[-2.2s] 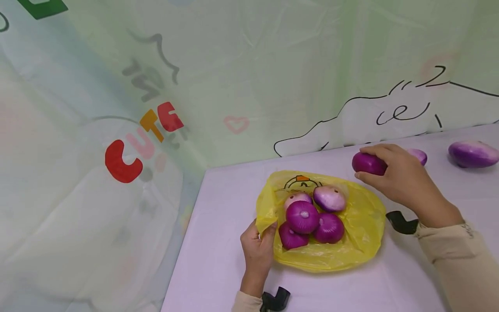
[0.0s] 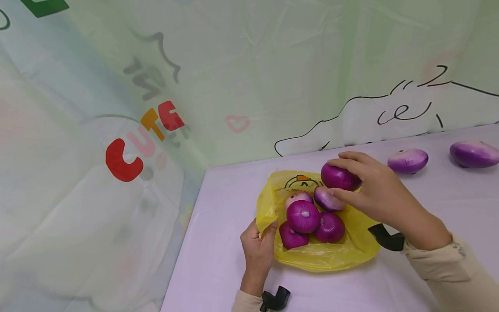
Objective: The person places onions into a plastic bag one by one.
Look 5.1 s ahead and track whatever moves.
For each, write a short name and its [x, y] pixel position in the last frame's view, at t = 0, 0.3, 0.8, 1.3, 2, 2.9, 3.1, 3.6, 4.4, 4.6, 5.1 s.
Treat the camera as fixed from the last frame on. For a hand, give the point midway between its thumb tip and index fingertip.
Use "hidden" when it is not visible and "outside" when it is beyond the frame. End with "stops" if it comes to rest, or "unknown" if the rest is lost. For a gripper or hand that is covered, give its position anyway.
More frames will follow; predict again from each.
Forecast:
dark purple onion: [341, 176] [336, 179] [331, 184] [325, 188] [317, 194] [306, 195] [302, 194] [293, 194] [287, 194] stops
right hand: [341, 180] [336, 182] [331, 187] [325, 192] [316, 201] [307, 198] [304, 197] [295, 196] [291, 191] stops

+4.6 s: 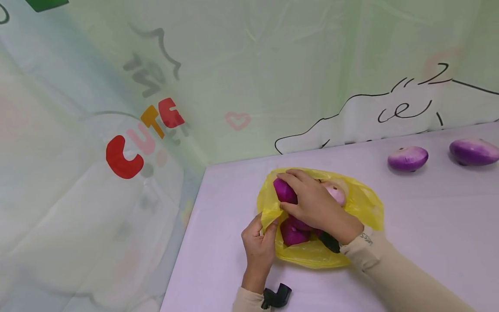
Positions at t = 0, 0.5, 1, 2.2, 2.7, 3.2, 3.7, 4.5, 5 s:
white and purple onion: [408, 158] [408, 158] [408, 158] [408, 158] [408, 158] [408, 158] [404, 157] [401, 152] [393, 148]
right hand: [291, 189] [291, 190] [290, 192] [343, 161] [387, 141] [401, 147] [404, 152] [402, 146] [391, 143]

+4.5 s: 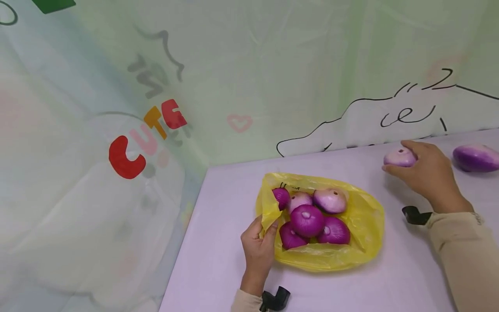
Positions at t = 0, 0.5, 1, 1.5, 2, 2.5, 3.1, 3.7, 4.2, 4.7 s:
white and purple onion: [400, 159] [390, 155] [383, 155] [377, 155] [369, 158] [359, 162] [348, 167] [339, 173] [335, 176] [328, 181]
right hand: [404, 151] [392, 148] [385, 149] [378, 151] [369, 156] [359, 161] [349, 166] [340, 173] [335, 176] [328, 181]

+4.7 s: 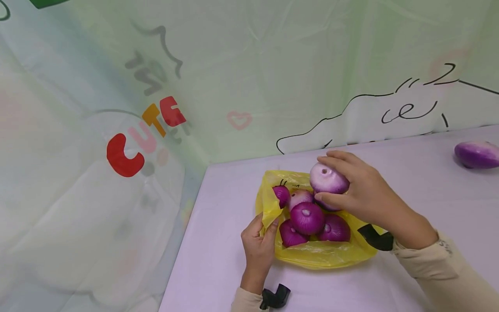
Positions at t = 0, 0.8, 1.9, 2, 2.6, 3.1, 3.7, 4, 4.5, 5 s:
white and purple onion: [330, 179] [317, 188] [312, 193] [312, 193] [311, 191] [309, 189] [307, 186] [306, 186] [305, 184] [299, 179]
right hand: [329, 179] [316, 190] [311, 194] [311, 194] [312, 190] [312, 186] [319, 182] [322, 181] [324, 188] [320, 187]

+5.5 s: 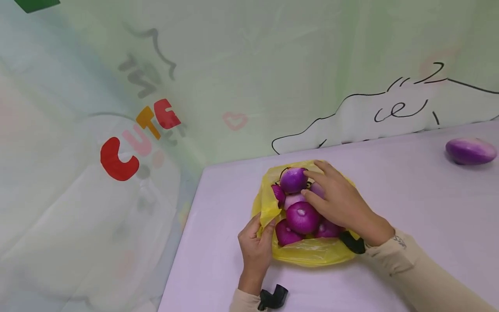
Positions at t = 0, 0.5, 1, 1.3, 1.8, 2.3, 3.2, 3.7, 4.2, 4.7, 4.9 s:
large white and purple onion: [471, 151] [471, 151] [471, 151] [471, 151] [471, 151] [469, 147] [463, 144] [459, 142] [453, 142] [443, 139] [440, 138]
right hand: [315, 182] [346, 162] [402, 139] [435, 131] [471, 132] [471, 138] [466, 135] [463, 133] [458, 132] [446, 129] [442, 127]

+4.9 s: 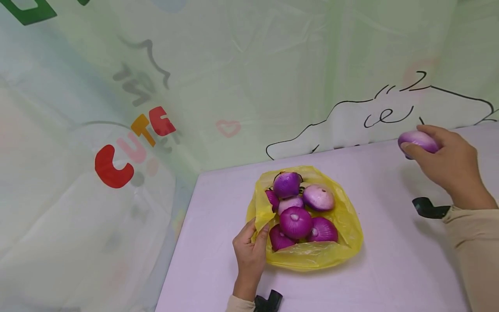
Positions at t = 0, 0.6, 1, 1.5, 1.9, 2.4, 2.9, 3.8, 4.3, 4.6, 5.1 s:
large white and purple onion: [419, 144] [405, 142] [398, 143] [384, 146] [376, 148] [366, 152] [357, 156] [336, 167] [327, 173] [323, 178] [317, 183]
right hand: [426, 132] [411, 132] [402, 134] [388, 138] [379, 142] [370, 146] [362, 152] [342, 164] [331, 173] [327, 177] [321, 184]

